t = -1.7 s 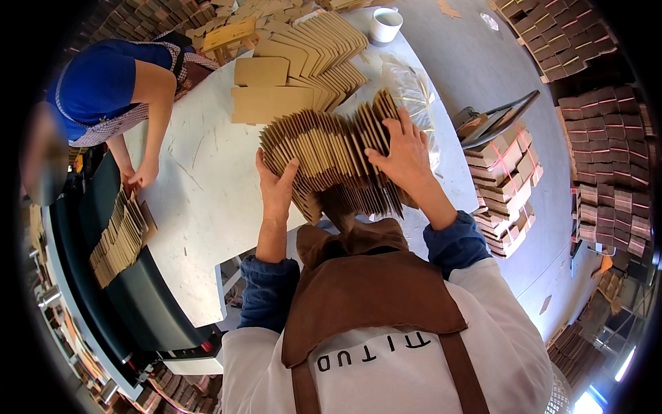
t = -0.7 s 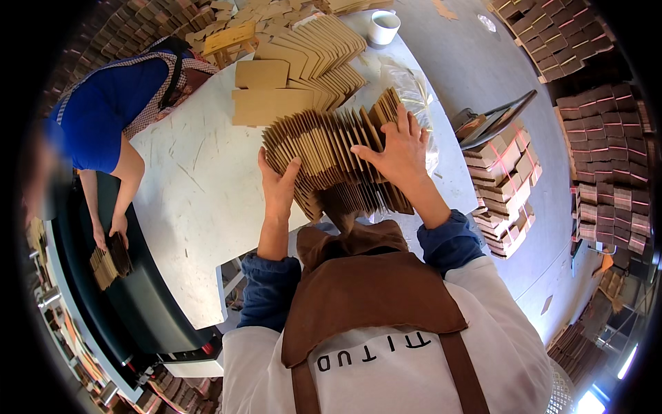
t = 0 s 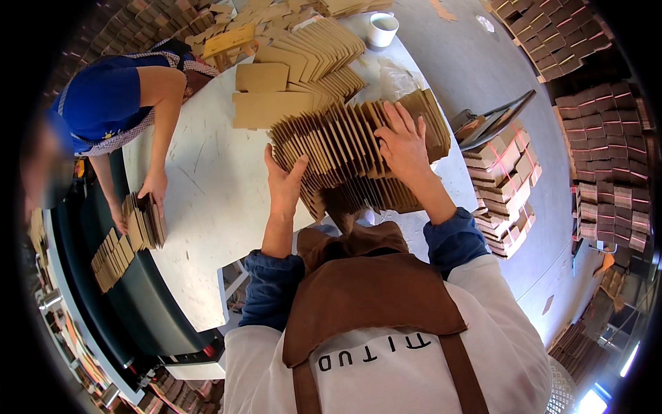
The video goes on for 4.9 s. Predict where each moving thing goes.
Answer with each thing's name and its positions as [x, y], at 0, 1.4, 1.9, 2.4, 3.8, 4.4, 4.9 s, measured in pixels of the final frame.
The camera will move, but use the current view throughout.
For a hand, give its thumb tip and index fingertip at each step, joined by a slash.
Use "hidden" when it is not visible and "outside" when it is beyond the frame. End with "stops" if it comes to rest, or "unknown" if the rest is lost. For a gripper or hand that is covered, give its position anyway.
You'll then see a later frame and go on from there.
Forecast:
large stack of folded cardboard boxes: [352, 157] [353, 154] [355, 154] [358, 155] [365, 150] [370, 150] [370, 150]
left hand: [303, 156]/[272, 145] [306, 155]/[275, 144] [306, 155]/[273, 145] [308, 154]/[276, 143] [316, 154]/[289, 147] [309, 154]/[295, 148] [306, 153]/[296, 146]
right hand: [386, 142]/[381, 133] [369, 141]/[370, 135] [346, 152]/[369, 132] [362, 142]/[362, 132] [356, 145]/[355, 133] [324, 167]/[337, 137] [319, 170]/[334, 137]

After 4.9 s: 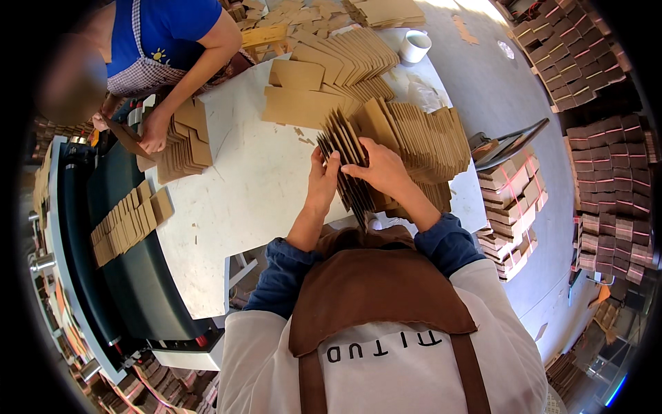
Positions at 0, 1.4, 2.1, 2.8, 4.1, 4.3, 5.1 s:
large stack of folded cardboard boxes: [393, 158] [362, 145] stops
small stack of folded cardboard boxes: [327, 75] [327, 75] [327, 75] [327, 75] [316, 73] [317, 74] [310, 74]
flat folded cardboard box: hidden [298, 92] [310, 90] [314, 169] [313, 163] stops
left hand: [334, 152]/[323, 145] [321, 147]/[305, 144] [299, 111]/[296, 119] [269, 200]/[280, 203] [318, 58]/[287, 57] [318, 61]/[287, 59] [309, 66]/[289, 58]
right hand: [346, 170]/[362, 140] [331, 87]/[333, 78] [325, 68]/[333, 59] [315, 148]/[323, 140] [324, 64]/[334, 59] [324, 65]/[332, 60] [319, 69]/[328, 63]

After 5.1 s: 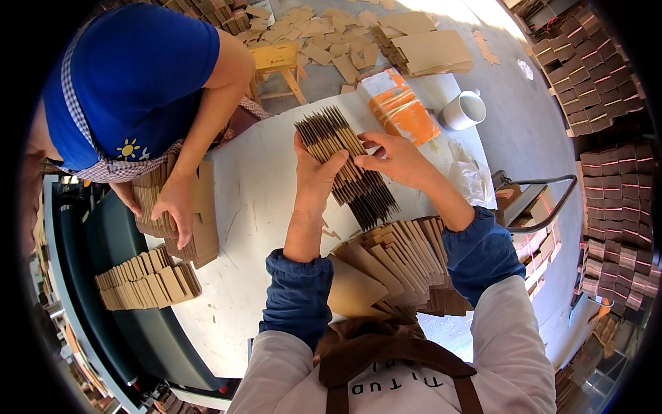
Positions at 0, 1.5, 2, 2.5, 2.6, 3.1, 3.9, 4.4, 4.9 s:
large stack of folded cardboard boxes: [399, 267] [399, 267] [399, 267] [399, 267] [399, 267] [423, 267] [429, 268] [382, 296] [391, 281]
small stack of folded cardboard boxes: [345, 168] [338, 169] [390, 171] stops
handful of folded cardboard boxes: hidden [375, 147] [485, 130] [358, 257] [365, 269] hidden hidden hidden hidden
left hand: [343, 151]/[312, 129] [349, 139]/[315, 123] [318, 182]/[292, 166] [300, 271]/[314, 256] [293, 266]/[315, 251] [324, 262]/[317, 256] [317, 265]/[305, 257] [319, 295]/[311, 271] [353, 325]/[323, 267]
right hand: [357, 161]/[364, 139] [375, 148]/[392, 108] [547, 95]/[562, 65] [390, 250]/[410, 199] [380, 261]/[402, 219] outside [519, 237]/[514, 225] [449, 263]/[439, 248] [444, 259]/[435, 243]

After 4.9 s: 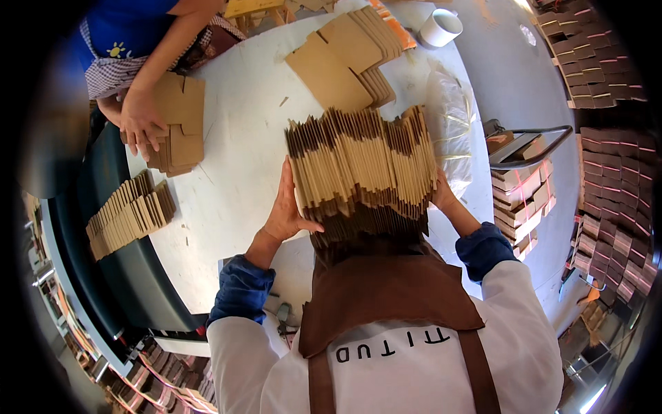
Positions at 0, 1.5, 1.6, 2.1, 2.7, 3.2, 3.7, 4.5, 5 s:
large stack of folded cardboard boxes: [362, 174] [255, 344] [271, 376] [306, 400] [344, 381] [341, 381] [339, 385] [355, 387] [351, 391]
left hand: [322, 231]/[293, 164] [294, 354]/[245, 366] [307, 373]/[270, 388] [327, 397]/[326, 388] [359, 379]/[360, 365] [355, 375]/[366, 360] [357, 379]/[364, 366] [367, 369]/[380, 370] [369, 386]/[379, 381]
right hand: [425, 169]/[416, 155] [266, 246]/[249, 234] [251, 276]/[236, 264] [268, 380]/[271, 374] [315, 376]/[310, 362] [326, 381]/[314, 369] [324, 385]/[315, 371] [328, 397]/[328, 389] [327, 397]/[326, 390]

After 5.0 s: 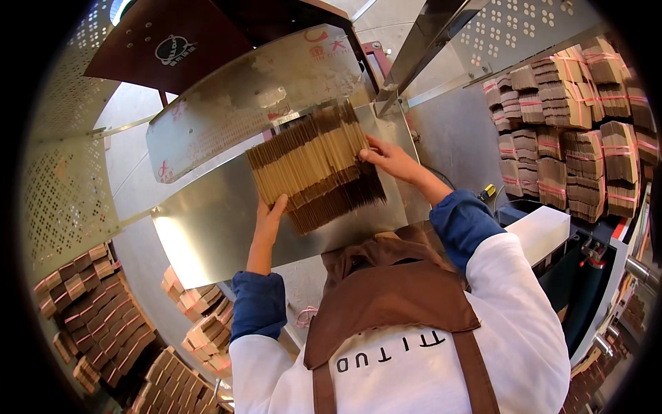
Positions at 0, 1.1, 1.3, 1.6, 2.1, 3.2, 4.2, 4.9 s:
large stack of folded cardboard boxes: [316, 168] [313, 167] [319, 164] [322, 162] [314, 165] [318, 159] [300, 170] [307, 164]
flat folded cardboard box: hidden hidden hidden hidden [353, 133] [276, 202] [231, 256] [231, 256]
left hand: [285, 196]/[269, 179] [331, 136]/[329, 129] [339, 129]/[333, 127] [323, 126]/[320, 126] [346, 127]/[333, 123] [228, 223]/[231, 214] [278, 193]/[278, 183] [348, 145]/[341, 144]
right hand: [365, 152]/[366, 132] [395, 125]/[398, 119] [392, 124]/[393, 125] [390, 123]/[393, 125] [389, 122]/[394, 124] [339, 180]/[337, 175] [349, 147]/[353, 122] [373, 132]/[376, 112]

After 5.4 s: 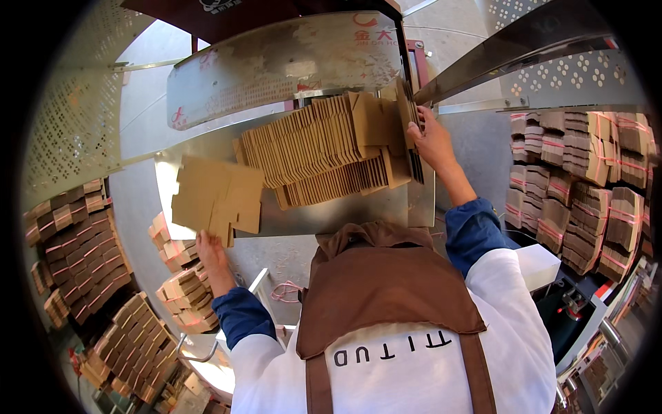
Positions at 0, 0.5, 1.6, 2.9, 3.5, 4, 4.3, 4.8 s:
large stack of folded cardboard boxes: [323, 148] [316, 151] [327, 173] [311, 151] [312, 151] [323, 147] [324, 146] [318, 160]
flat folded cardboard box: [216, 199] [223, 215] [223, 215] hidden hidden hidden hidden hidden
flat folded cardboard box: hidden hidden [356, 129] [225, 217] stops
left hand: [203, 230]/[203, 225] [208, 235]/[203, 232] [316, 143]/[314, 137] [357, 173]/[348, 149] [381, 169]/[373, 144] [350, 152]/[344, 139] [368, 144]/[356, 131] [325, 150]/[324, 138]
right hand: [410, 125]/[418, 109] [395, 127]/[407, 104] [412, 124]/[420, 114] [395, 129]/[405, 111] [388, 128]/[412, 104] [405, 120]/[420, 105] stops

